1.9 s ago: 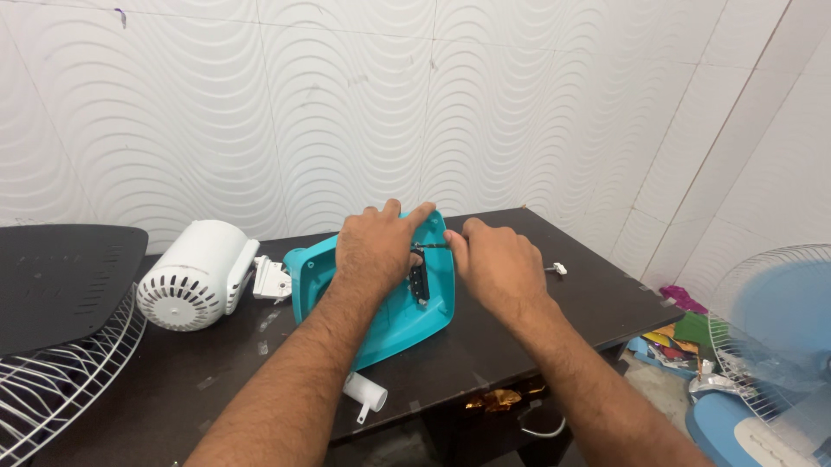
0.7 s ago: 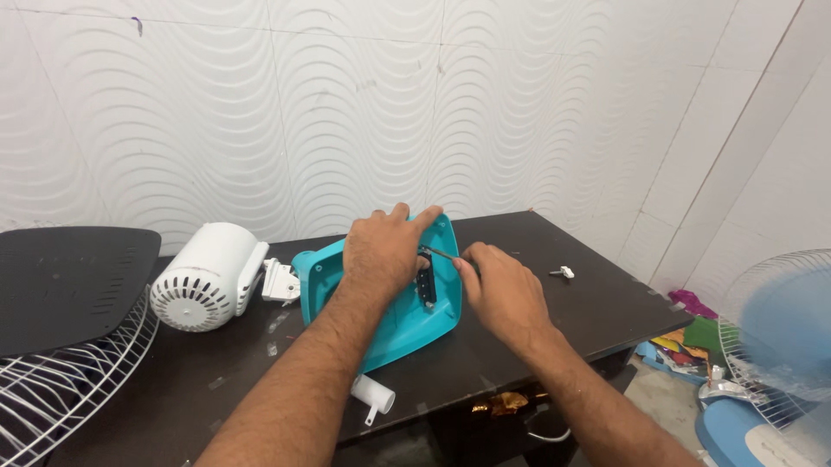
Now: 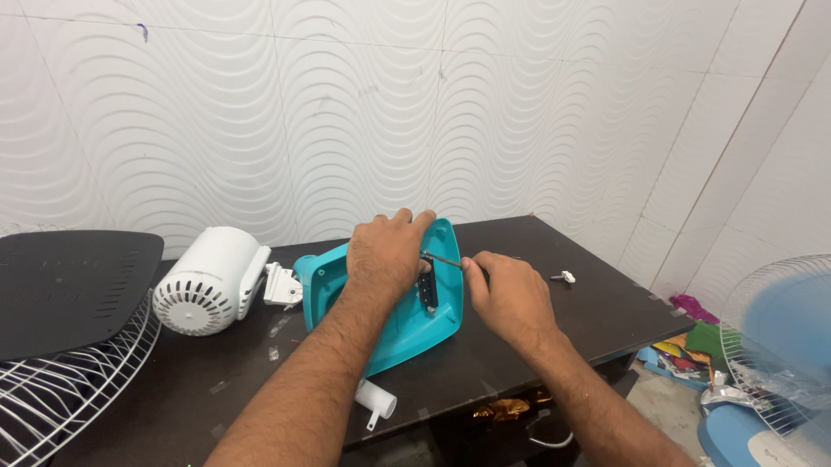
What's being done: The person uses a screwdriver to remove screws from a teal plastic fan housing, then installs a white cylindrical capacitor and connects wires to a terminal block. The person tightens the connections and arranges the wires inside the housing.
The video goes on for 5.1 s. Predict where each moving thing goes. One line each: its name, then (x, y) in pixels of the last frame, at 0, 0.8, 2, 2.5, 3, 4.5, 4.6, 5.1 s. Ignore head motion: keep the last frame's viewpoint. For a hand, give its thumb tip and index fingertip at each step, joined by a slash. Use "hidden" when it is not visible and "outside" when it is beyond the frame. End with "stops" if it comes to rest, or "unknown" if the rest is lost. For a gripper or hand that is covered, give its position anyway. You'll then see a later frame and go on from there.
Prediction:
green-handled screwdriver: (461, 265) (460, 264) (450, 257) (471, 290) (507, 297) (455, 309) (457, 310) (437, 311)
white cylindrical capacitor: (377, 398) (377, 398) (377, 398) (377, 398) (377, 398) (413, 318) (414, 318) (421, 305)
left hand: (427, 272)/(425, 218) (427, 273)/(427, 219) (426, 272)/(427, 214) (429, 269)/(426, 213) (412, 278)/(387, 236) (405, 345)/(390, 321) (402, 339)/(389, 325) (404, 324)/(362, 275)
right hand: (466, 261)/(473, 277) (466, 256)/(474, 275) (451, 258)/(469, 263) (469, 292)/(470, 288) (488, 292)/(490, 314) (430, 306)/(413, 308) (442, 300)/(410, 305) (426, 306)/(417, 296)

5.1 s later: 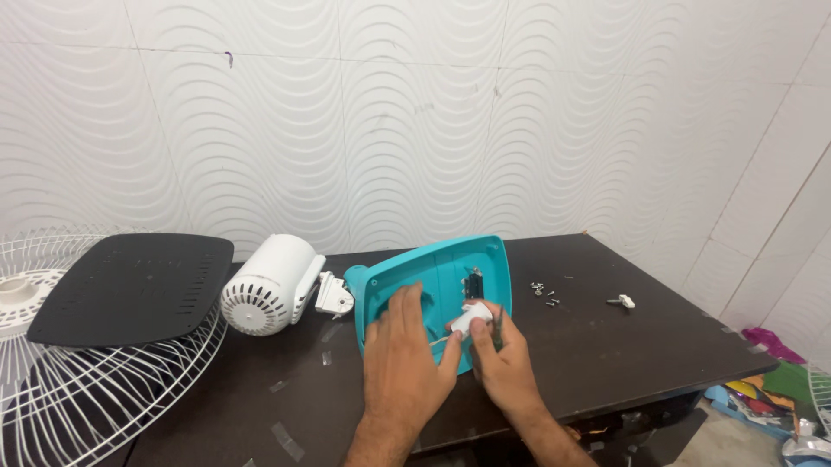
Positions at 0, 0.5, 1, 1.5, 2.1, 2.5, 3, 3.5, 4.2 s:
green-handled screwdriver: (487, 326) (467, 325) (465, 331) (463, 333) (461, 337) (460, 337) (460, 337) (462, 339) (577, 300)
white cylindrical capacitor: (471, 319) (449, 301) (452, 300) (453, 304) (452, 307) stops
left hand: (455, 337)/(417, 286) (442, 342)/(420, 278) (437, 323)/(424, 290) (427, 311)/(430, 291) (435, 302)/(433, 291) (435, 304)/(433, 290) (434, 303)/(433, 291) (437, 300)/(433, 293) (441, 303)/(436, 295)
right hand: (477, 321)/(467, 309) (444, 308)/(456, 290) (445, 316)/(457, 292) (444, 319)/(459, 295) (444, 322)/(459, 296) (444, 321)/(461, 293) (444, 321)/(461, 295) (443, 321)/(460, 294) (570, 298)/(575, 301)

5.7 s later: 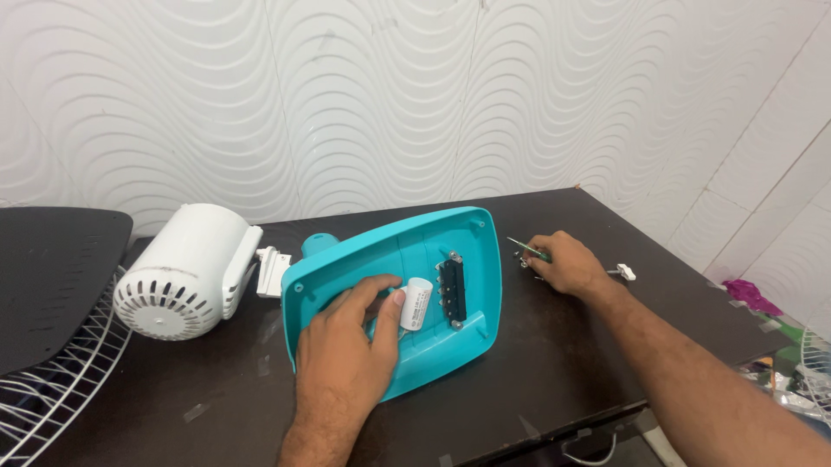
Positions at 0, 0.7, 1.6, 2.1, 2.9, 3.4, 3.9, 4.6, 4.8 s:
green-handled screwdriver: (536, 252) (522, 287) (427, 317) (426, 322) (417, 327) (428, 315) (415, 300) (415, 298) (424, 296)
white cylindrical capacitor: (415, 304) (416, 303) (408, 329) (408, 339) (410, 351) (406, 342) (410, 343) (395, 334) (399, 329)
small metal screw: (525, 261) hidden (395, 308) (395, 317) (381, 320) hidden hidden hidden (392, 296)
left hand: (399, 298)/(394, 281) (397, 296)/(394, 276) (390, 316)/(389, 302) (390, 322)/(393, 312) (375, 316)/(380, 301) (396, 323)/(392, 318) (388, 319)/(389, 314) (382, 301)/(388, 269) (390, 298)/(395, 277)
right hand: (530, 261)/(530, 258) (492, 275)/(487, 271) (402, 317)/(403, 306) (402, 326)/(399, 308) (395, 335)/(398, 318) (404, 320)/(403, 307) (401, 316)/(408, 310) (392, 306)/(399, 299) (400, 300)/(404, 295)

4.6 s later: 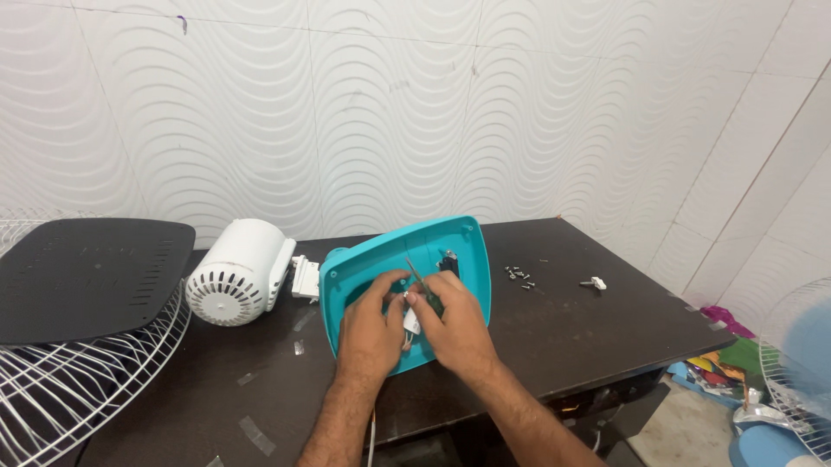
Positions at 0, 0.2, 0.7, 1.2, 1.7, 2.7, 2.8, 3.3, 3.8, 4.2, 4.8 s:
green-handled screwdriver: (427, 289) (434, 288) (423, 289) (427, 285) (427, 284) (426, 271) (423, 270) (432, 271) (438, 267) (436, 267) (452, 303)
white cylindrical capacitor: (412, 318) (414, 314) (420, 313) (419, 308) (421, 311) (424, 311) (421, 313) (427, 307) (424, 302) (423, 301) (427, 295)
left hand: (402, 292)/(406, 268) (407, 289)/(411, 275) (399, 299)/(398, 281) (397, 293)/(401, 284) (398, 294)/(402, 286) (406, 296)/(405, 288) (406, 295)/(406, 287) (405, 289)/(411, 287) (400, 285)/(409, 282) stops
right hand: (410, 295)/(414, 291) (416, 290)/(418, 288) (416, 297)/(417, 290) (417, 294)/(416, 287) (413, 293)/(419, 290) (414, 292)/(427, 290) (410, 289)/(425, 279) (408, 293)/(440, 293) (410, 288)/(443, 288) (409, 287)/(443, 287) (443, 305)/(447, 294)

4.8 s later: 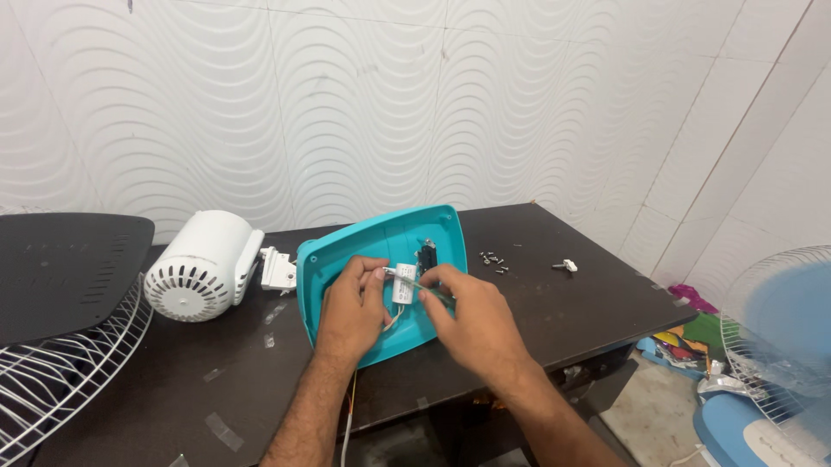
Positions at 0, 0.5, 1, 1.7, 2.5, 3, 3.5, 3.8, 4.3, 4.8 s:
green-handled screwdriver: (428, 289) (427, 285) (428, 285) (414, 281) (411, 278) (408, 277) (408, 279) (403, 278) (420, 275) (417, 274)
left hand: (380, 271)/(385, 268) (380, 271)/(386, 268) (382, 272)/(386, 268) (382, 273)/(388, 269) (383, 274)/(389, 266) (381, 273)/(389, 266) (381, 274)/(387, 262) (361, 239)/(366, 225) (380, 252)/(355, 239) (366, 257)/(354, 243)
right hand: (419, 292)/(423, 281) (419, 293)/(423, 282) (419, 289)/(420, 279) (417, 274)/(423, 289) (412, 272)/(431, 297) (411, 282)/(427, 286) (414, 274)/(428, 295) (409, 276)/(432, 281) (421, 283)/(435, 277) (421, 266)/(436, 284)

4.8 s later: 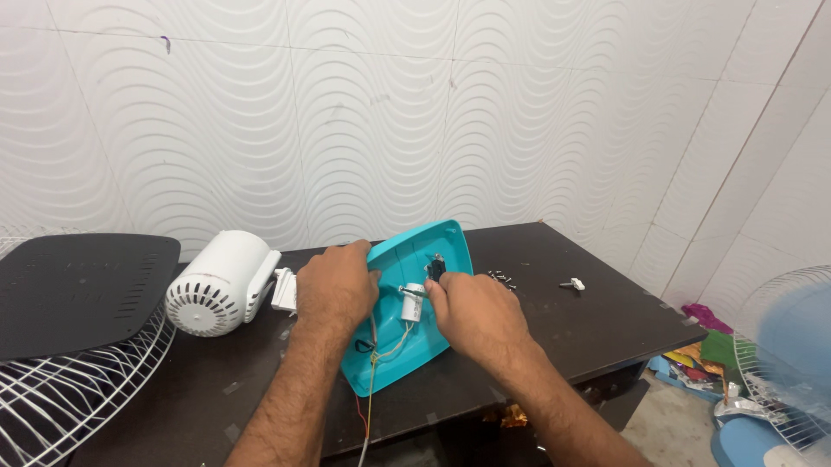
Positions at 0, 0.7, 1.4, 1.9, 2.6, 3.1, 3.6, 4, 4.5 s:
teal plastic fan housing: (397, 304) (400, 304) (399, 284) (401, 304) (399, 300) stops
green-handled screwdriver: (425, 294) (428, 294) (431, 275) (432, 292) (435, 294) (423, 290) (427, 290) (427, 288) (426, 296)
small metal screw: (400, 288) (405, 288) (408, 270) (409, 289) (405, 287) stops
right hand: (428, 287)/(444, 304) (432, 285)/(446, 305) (436, 275)/(451, 295) (434, 296)/(447, 295) (438, 302)/(452, 291) (428, 288)/(451, 298) (431, 291)/(447, 293) (431, 283)/(452, 302) (432, 302)/(451, 299)

